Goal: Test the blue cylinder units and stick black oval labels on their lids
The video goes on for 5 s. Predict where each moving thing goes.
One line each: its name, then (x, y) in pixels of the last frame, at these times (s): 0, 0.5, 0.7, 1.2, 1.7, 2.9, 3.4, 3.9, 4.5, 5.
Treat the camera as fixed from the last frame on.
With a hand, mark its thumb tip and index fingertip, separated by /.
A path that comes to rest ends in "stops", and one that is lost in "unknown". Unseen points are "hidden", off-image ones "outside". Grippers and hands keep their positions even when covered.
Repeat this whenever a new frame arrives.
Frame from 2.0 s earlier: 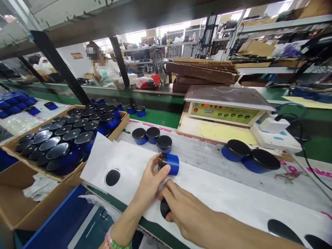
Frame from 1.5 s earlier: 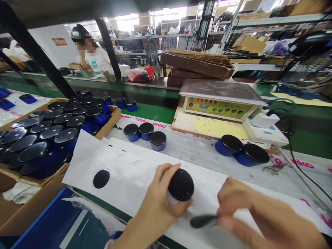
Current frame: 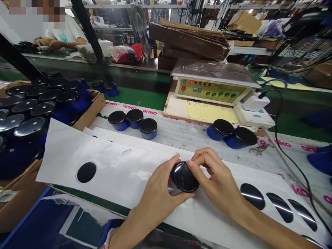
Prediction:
blue cylinder with black lid: (183, 178) (183, 178) (183, 178) (188, 177) (190, 181) (152, 95) (142, 93) stops
blue cylinder with black lid: (148, 128) (148, 128) (148, 128) (148, 128) (148, 128) (148, 128) (148, 128) (148, 128) (148, 128) (171, 170)
black oval label: (186, 176) (186, 176) (186, 176) (189, 176) (192, 179) (151, 92) (142, 90) stops
black oval label: (86, 172) (86, 172) (86, 172) (86, 172) (86, 172) (86, 172) (86, 173) (69, 168) (155, 152) (185, 156)
left hand: (188, 192)/(177, 156) (188, 191)/(178, 156) (189, 190)/(177, 154) (188, 190)/(188, 163) (182, 193)/(188, 185) (124, 168)/(125, 166) (90, 173)/(89, 165) (60, 175)/(68, 174) (143, 148)/(145, 130) (174, 182)/(170, 153)
right hand: (191, 162)/(194, 171) (192, 163)/(192, 171) (192, 163)/(194, 168) (192, 160)/(186, 164) (193, 165)/(187, 169) (149, 99)/(151, 90) (114, 179)/(105, 170) (117, 186)/(104, 176) (155, 144)/(157, 142) (193, 142)/(192, 154)

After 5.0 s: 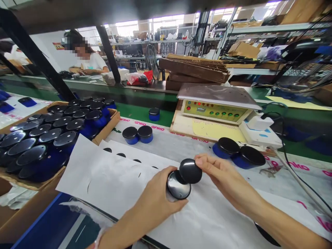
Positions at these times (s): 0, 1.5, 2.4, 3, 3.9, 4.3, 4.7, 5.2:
blue cylinder with black lid: (178, 186) (176, 186) (167, 113) (203, 115) stops
blue cylinder with black lid: (145, 134) (145, 134) (145, 134) (174, 140) (245, 160) stops
blue cylinder with black lid: (248, 158) (248, 158) (248, 158) (248, 158) (248, 158) (280, 197) (279, 230) (277, 229)
black oval label: (190, 171) (176, 183) (169, 111) (204, 112) stops
black oval label: hidden hidden (273, 226) (280, 235) outside outside (321, 242) (315, 237)
left hand: (181, 198)/(177, 168) (184, 202)/(174, 170) (165, 120)/(156, 112) (179, 147)/(173, 131) (260, 212)/(254, 195) (286, 216)/(299, 187) (262, 232)/(292, 219) (244, 219)/(284, 220)
right hand: (197, 159)/(197, 170) (184, 174)/(189, 183) outside outside/(273, 236) outside outside outside/(313, 225) outside/(308, 221)

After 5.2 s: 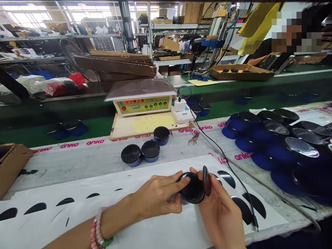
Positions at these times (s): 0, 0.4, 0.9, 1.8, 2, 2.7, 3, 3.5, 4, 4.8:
blue cylinder with black lid: (161, 136) (161, 136) (194, 161) (188, 198) (185, 199) (184, 200) (184, 200) (184, 200) (186, 200) hidden
blue cylinder with black lid: (191, 188) (163, 169) (152, 170) stops
black oval label: (206, 181) (206, 179) (271, 187) (207, 188) (204, 188) (187, 199) (186, 199) (187, 199) (188, 200) hidden
black oval label: (219, 213) (219, 213) (219, 213) hidden hidden hidden hidden hidden hidden (217, 222)
left hand: (174, 195)/(191, 181) (166, 185)/(171, 164) (192, 172)/(195, 156) (171, 205)/(193, 193) (178, 216)/(186, 180) (188, 227)/(186, 182) (188, 225)/(186, 181) (187, 225)/(185, 182) (187, 219)/(185, 182) unknown
right hand: (213, 177)/(202, 172) (212, 174)/(204, 170) (267, 182)/(258, 178) (214, 180)/(208, 178) (210, 179)/(203, 178) (198, 190)/(201, 200) (196, 191)/(202, 202) (196, 192)/(201, 203) (191, 194)/(197, 181) (212, 230)/(202, 220)

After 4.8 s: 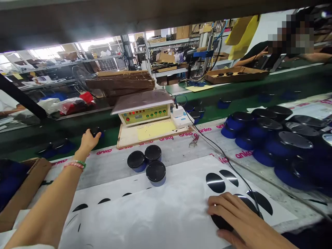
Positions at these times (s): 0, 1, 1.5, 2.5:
blue cylinder with black lid: (156, 173) (194, 207) stops
black oval label: (222, 220) (235, 204) (198, 206) (197, 208)
right hand: (217, 229)/(207, 219) (228, 206)/(238, 210) (205, 191)/(212, 206) (203, 194)/(210, 207)

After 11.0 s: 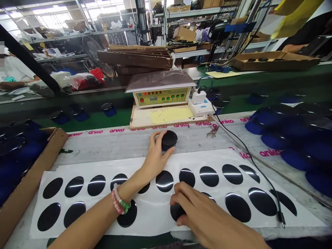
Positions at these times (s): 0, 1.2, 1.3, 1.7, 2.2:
blue cylinder with black lid: (169, 140) (196, 182) stops
black oval label: (178, 212) (203, 183) (202, 182) (200, 182) (199, 181)
left hand: (172, 147)/(166, 131) (205, 205)/(201, 168) (206, 205)/(201, 168) (206, 203)/(201, 169) (205, 201)/(201, 169)
right hand: (191, 215)/(175, 211) (212, 171)/(214, 182) (212, 172)/(214, 182) (209, 172)/(212, 180) (209, 177)/(206, 181)

